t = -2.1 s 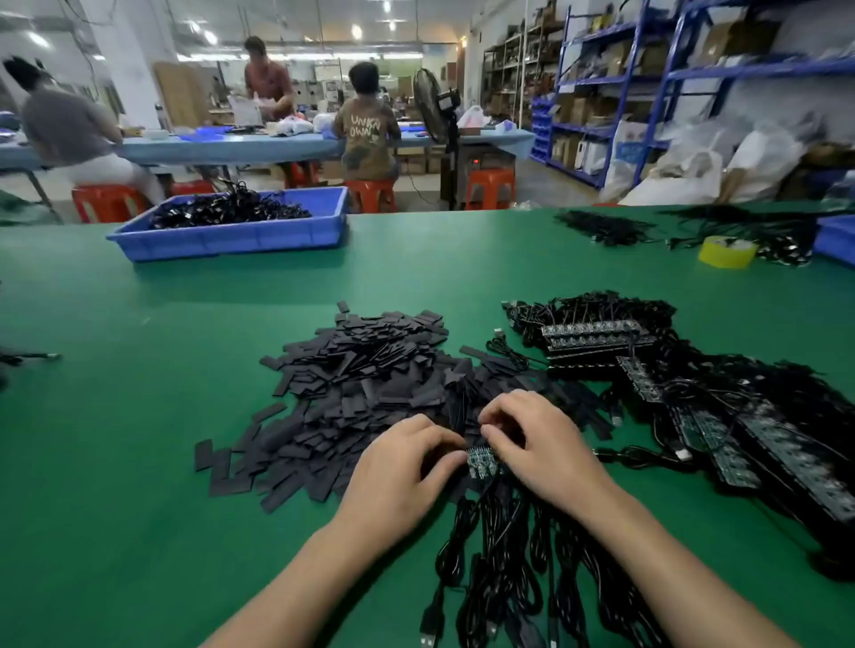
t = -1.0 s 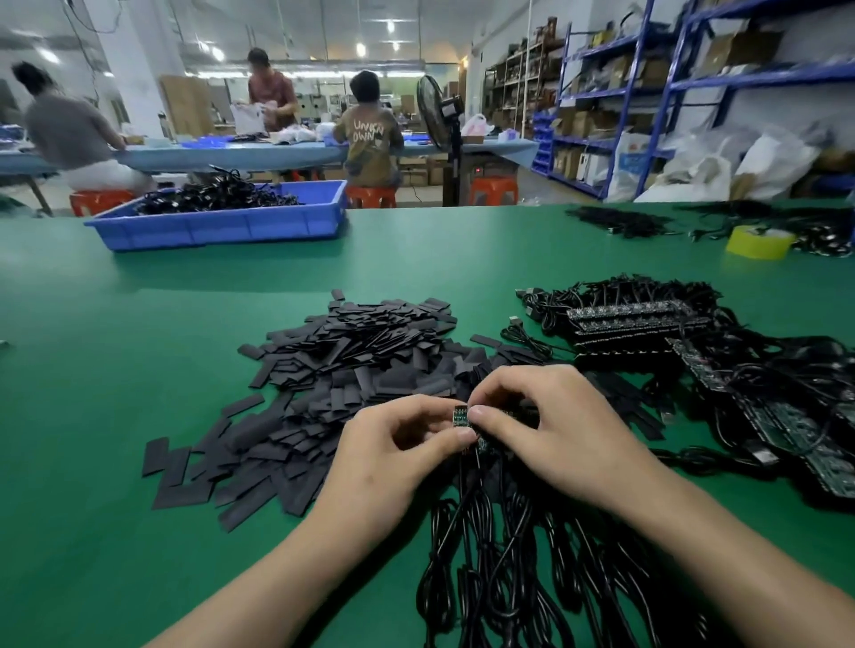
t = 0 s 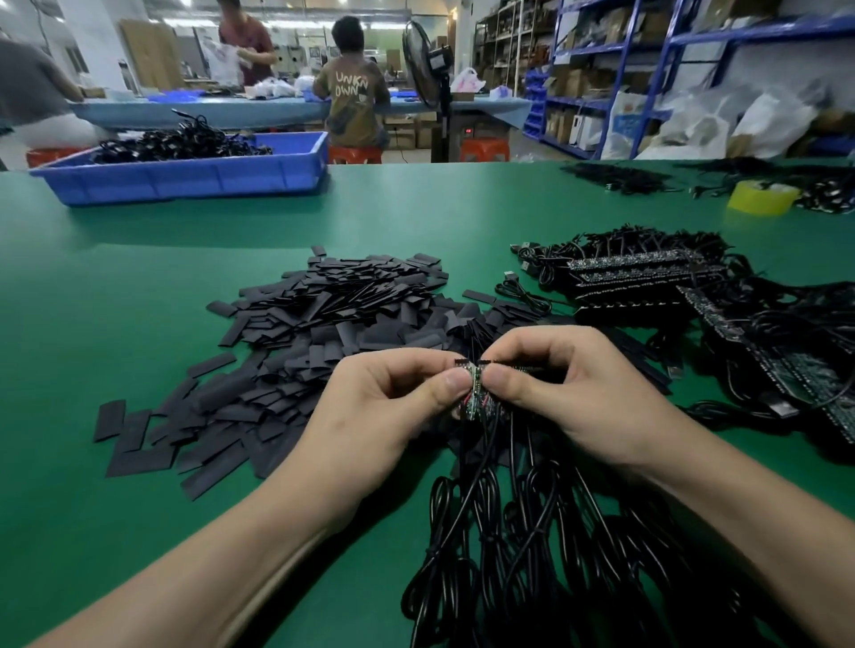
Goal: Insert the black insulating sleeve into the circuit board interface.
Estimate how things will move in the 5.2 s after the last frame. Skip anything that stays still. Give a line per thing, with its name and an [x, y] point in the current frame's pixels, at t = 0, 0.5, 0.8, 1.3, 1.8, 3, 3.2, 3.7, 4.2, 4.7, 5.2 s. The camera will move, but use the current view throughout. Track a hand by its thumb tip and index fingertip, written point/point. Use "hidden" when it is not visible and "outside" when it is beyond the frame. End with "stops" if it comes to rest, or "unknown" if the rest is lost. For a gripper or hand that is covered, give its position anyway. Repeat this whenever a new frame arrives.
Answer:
small circuit board with black USB cable: [469, 378] [430, 333] [481, 319] [535, 291] [835, 155] [492, 339] [496, 335] [480, 361] [490, 376] [482, 384] [489, 395]
black insulating sleeve: hidden hidden hidden hidden hidden [460, 384] [467, 392] [445, 362] [460, 382] [455, 380] [466, 395]
strip of circuit boards with black cables: [492, 398] [512, 416] stops
left hand: [466, 377]/[476, 369] [432, 348]/[433, 337] [453, 340]/[459, 371] [490, 385]/[450, 461] [416, 360]/[425, 343] [454, 385]/[471, 368] [485, 406]/[481, 365] [446, 374]/[448, 349] [461, 397]/[461, 366] [456, 390]/[461, 359] [467, 408]/[473, 373]
right hand: [476, 376]/[478, 386] [476, 356]/[468, 346] [476, 349]/[468, 367] [528, 313]/[515, 330] [812, 184]/[763, 193] [478, 368]/[473, 387] [485, 369]/[474, 386] [505, 350]/[517, 409] [497, 353]/[529, 415] [497, 372]/[516, 430] [493, 377]/[507, 436]

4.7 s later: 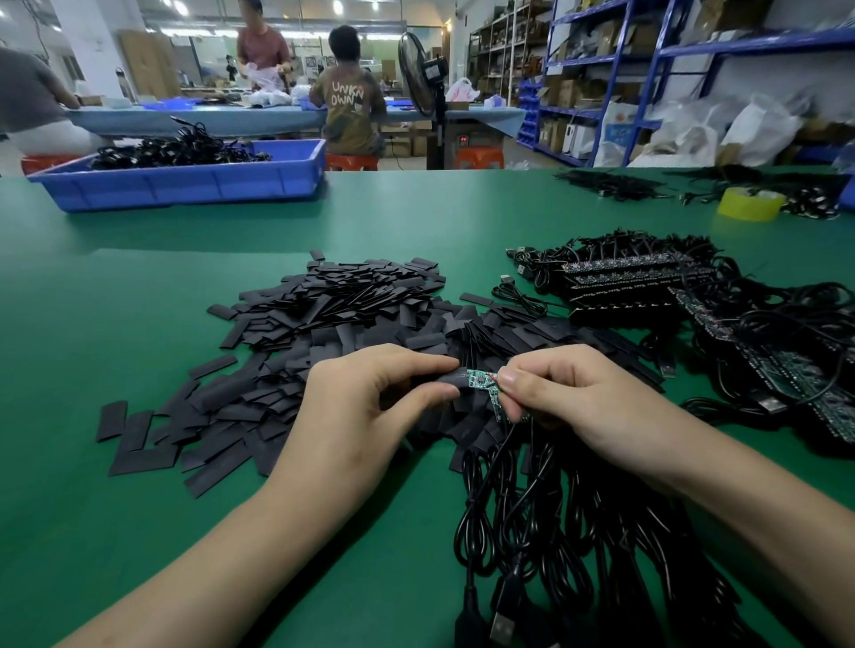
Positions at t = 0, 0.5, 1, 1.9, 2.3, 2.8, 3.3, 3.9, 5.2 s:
black insulating sleeve: [454, 378] [465, 393] [447, 379] [446, 377] [451, 380] [451, 361] [453, 359] [455, 364] [468, 379]
left hand: [455, 387]/[460, 358] [466, 406]/[471, 371] [456, 389]/[461, 363] [453, 390]/[462, 363] [455, 392]/[468, 362] [440, 369]/[425, 340] [435, 363]/[431, 333] [444, 373]/[439, 348] [476, 409]/[462, 364]
right hand: [495, 370]/[514, 426] [492, 374]/[505, 432] [494, 378]/[491, 378] [488, 382]/[487, 372] [484, 388]/[480, 373] [488, 375]/[486, 379] [488, 376]/[474, 366] [484, 383]/[474, 376] [488, 395]/[479, 392]

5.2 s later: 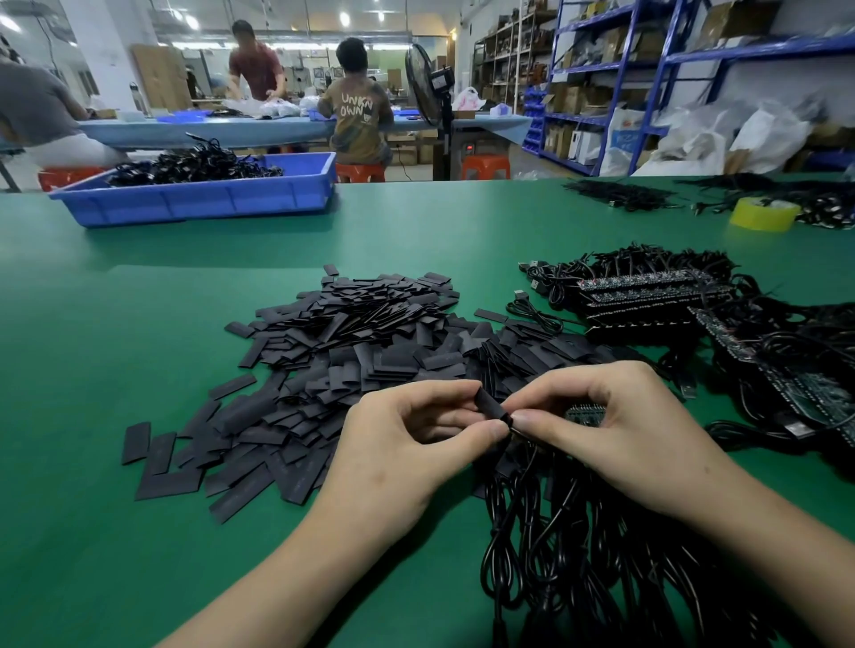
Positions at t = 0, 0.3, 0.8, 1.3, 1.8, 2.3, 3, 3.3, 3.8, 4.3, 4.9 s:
small circuit board with black USB cable: [501, 414] [500, 410] [502, 417] [479, 404] [481, 391] [482, 391] [511, 402] [512, 406] [521, 419] [489, 396] [490, 374]
black insulating sleeve: [490, 405] [489, 400] [494, 406] [469, 389] [471, 376] [468, 379] [501, 383] [502, 388] [511, 405] [475, 380] [469, 368]
left hand: [500, 436]/[483, 387] [499, 435]/[480, 381] [512, 446]/[487, 387] [491, 422]/[462, 370] [490, 408]/[457, 345] [490, 410]/[465, 360] [496, 421]/[490, 356] [500, 424]/[496, 362] [510, 442]/[507, 380] [486, 409]/[475, 371] [462, 380]/[458, 370]
right hand: [511, 421]/[503, 418] [512, 423]/[508, 427] [512, 420]/[507, 430] [500, 425]/[479, 426] [507, 407]/[488, 400] [507, 407]/[486, 401] [515, 404]/[507, 385] [516, 402]/[506, 387] [527, 412]/[518, 411] [503, 417]/[491, 417] [519, 402]/[511, 411]

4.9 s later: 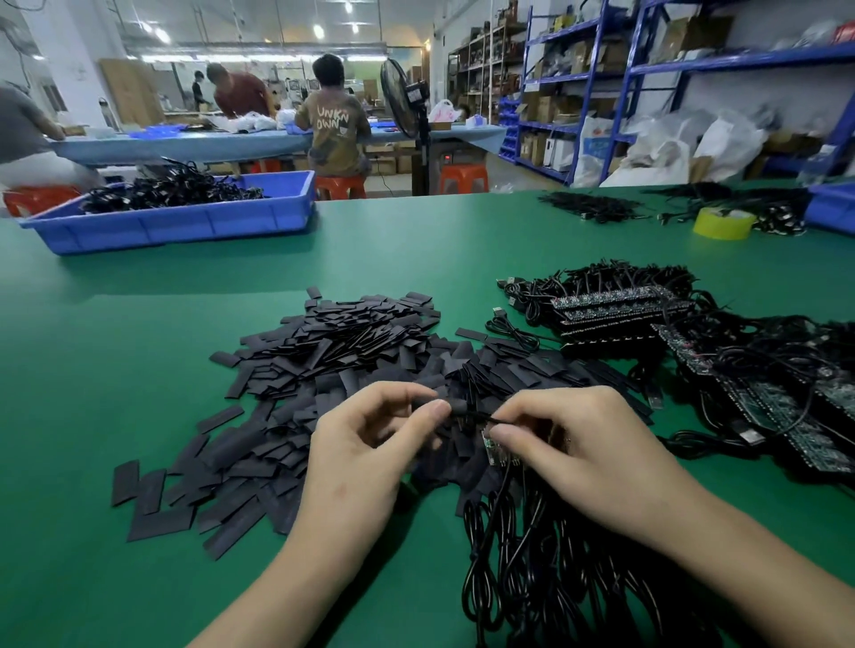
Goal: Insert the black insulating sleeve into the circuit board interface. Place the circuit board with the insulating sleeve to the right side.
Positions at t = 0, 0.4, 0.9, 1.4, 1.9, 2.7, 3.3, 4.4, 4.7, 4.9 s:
small circuit board with black USB cable: [465, 412] [444, 394] [502, 288] [437, 240] [410, 279] stops
black insulating sleeve: [446, 406] [424, 391] [480, 283] [424, 238] [403, 275] stops
strip of circuit boards with black cables: [502, 449] [502, 449] [502, 449] [502, 449] [502, 449] [502, 449] [528, 442] [565, 403] [545, 427] [542, 430]
small circuit board with black USB cable: hidden hidden hidden hidden hidden [494, 452] [494, 452] [514, 410] [502, 435] [498, 439]
pile of black insulating sleeves: [334, 390] [334, 390] [334, 390] [334, 390] [370, 418] [386, 436] [366, 394] stops
left hand: [442, 410]/[438, 400] [408, 391]/[420, 383] [508, 469]/[511, 434] [539, 479]/[538, 471] [325, 288]/[316, 285] [384, 330]/[398, 331] [466, 386]/[458, 393] [521, 417]/[512, 406] [502, 442]/[506, 439] [495, 444]/[506, 441]
right hand: [495, 429]/[490, 435] [507, 428]/[506, 442] [569, 345]/[549, 359] [476, 248]/[476, 261] [429, 265]/[429, 269] [416, 335]/[403, 333] [494, 444]/[496, 420] [527, 411]/[524, 404] [508, 438]/[514, 437] [504, 441]/[511, 436]

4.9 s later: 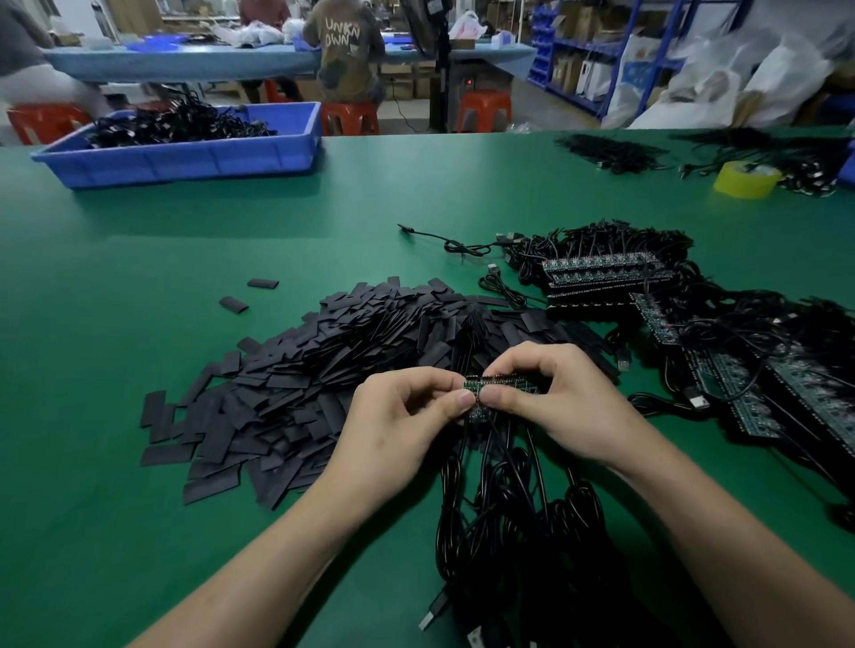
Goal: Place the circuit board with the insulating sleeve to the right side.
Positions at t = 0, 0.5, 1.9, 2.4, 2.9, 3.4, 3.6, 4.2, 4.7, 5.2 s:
strip of circuit boards with black cables: [502, 389] [519, 387] [465, 415] stops
small circuit board with black USB cable: [472, 391] [459, 386] [481, 338] [479, 328] [487, 323] [462, 372] [465, 384] [465, 400] [466, 398] [465, 389]
black insulating sleeve: hidden hidden hidden [441, 361] [441, 364] [434, 365] [439, 378] [440, 394] stops
left hand: [466, 397]/[475, 395] [456, 389]/[464, 380] [387, 360]/[385, 346] [417, 360]/[428, 346] [441, 377]/[434, 350] [429, 372]/[427, 354] [430, 381]/[433, 359] [434, 402]/[441, 377] [439, 399]/[443, 373] [446, 393]/[446, 372]
right hand: [473, 394]/[480, 391] [498, 390]/[496, 390] [484, 355]/[487, 369] [471, 354]/[478, 368] [496, 330]/[475, 368] [473, 376]/[496, 414] [474, 386]/[496, 421] [472, 396]/[495, 430] [471, 396]/[493, 431] [471, 385]/[468, 375]

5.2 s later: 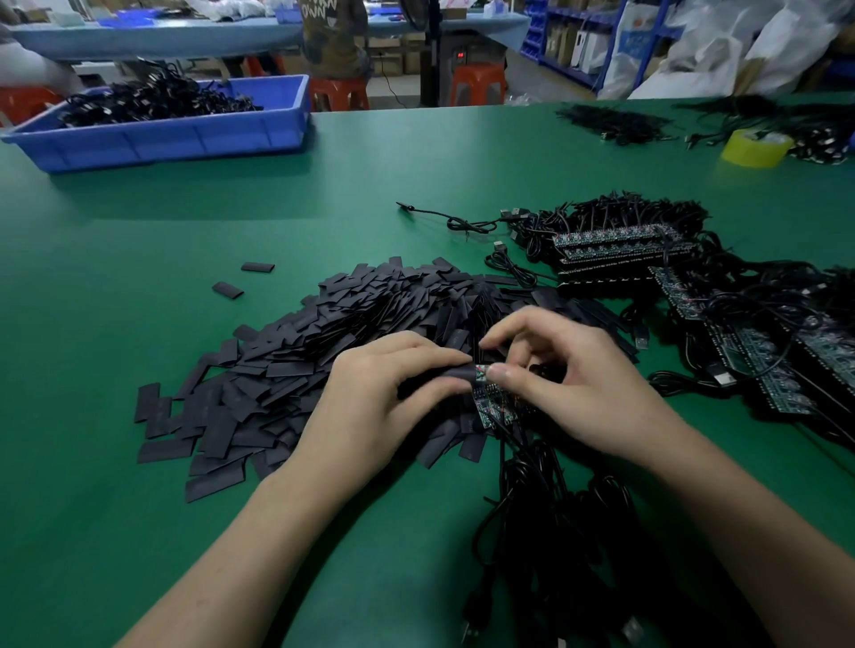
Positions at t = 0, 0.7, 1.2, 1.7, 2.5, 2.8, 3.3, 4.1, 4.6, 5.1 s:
small circuit board with black USB cable: [481, 373] [477, 357] [480, 355] [481, 361] [480, 367] [481, 353] [486, 356] [488, 368] [480, 382] [476, 390]
black insulating sleeve: [458, 373] [449, 359] [454, 356] [463, 362] [468, 369] [455, 351] [475, 357] [478, 377] [474, 393] [469, 398]
left hand: [463, 378]/[461, 355] [457, 364]/[461, 341] [462, 362]/[464, 339] [455, 366]/[458, 340] [461, 372]/[460, 346] [459, 358]/[449, 319] [456, 366]/[459, 350] [476, 402]/[482, 369] [480, 412]/[472, 388] [479, 409]/[471, 392]
right hand: [489, 368]/[486, 357] [493, 357]/[492, 352] [496, 349]/[490, 342] [486, 356]/[480, 363] [484, 363]/[480, 369] [491, 350]/[488, 355] [497, 354]/[490, 351] [494, 360]/[496, 357] [485, 370]/[485, 367] [480, 381]/[479, 377]

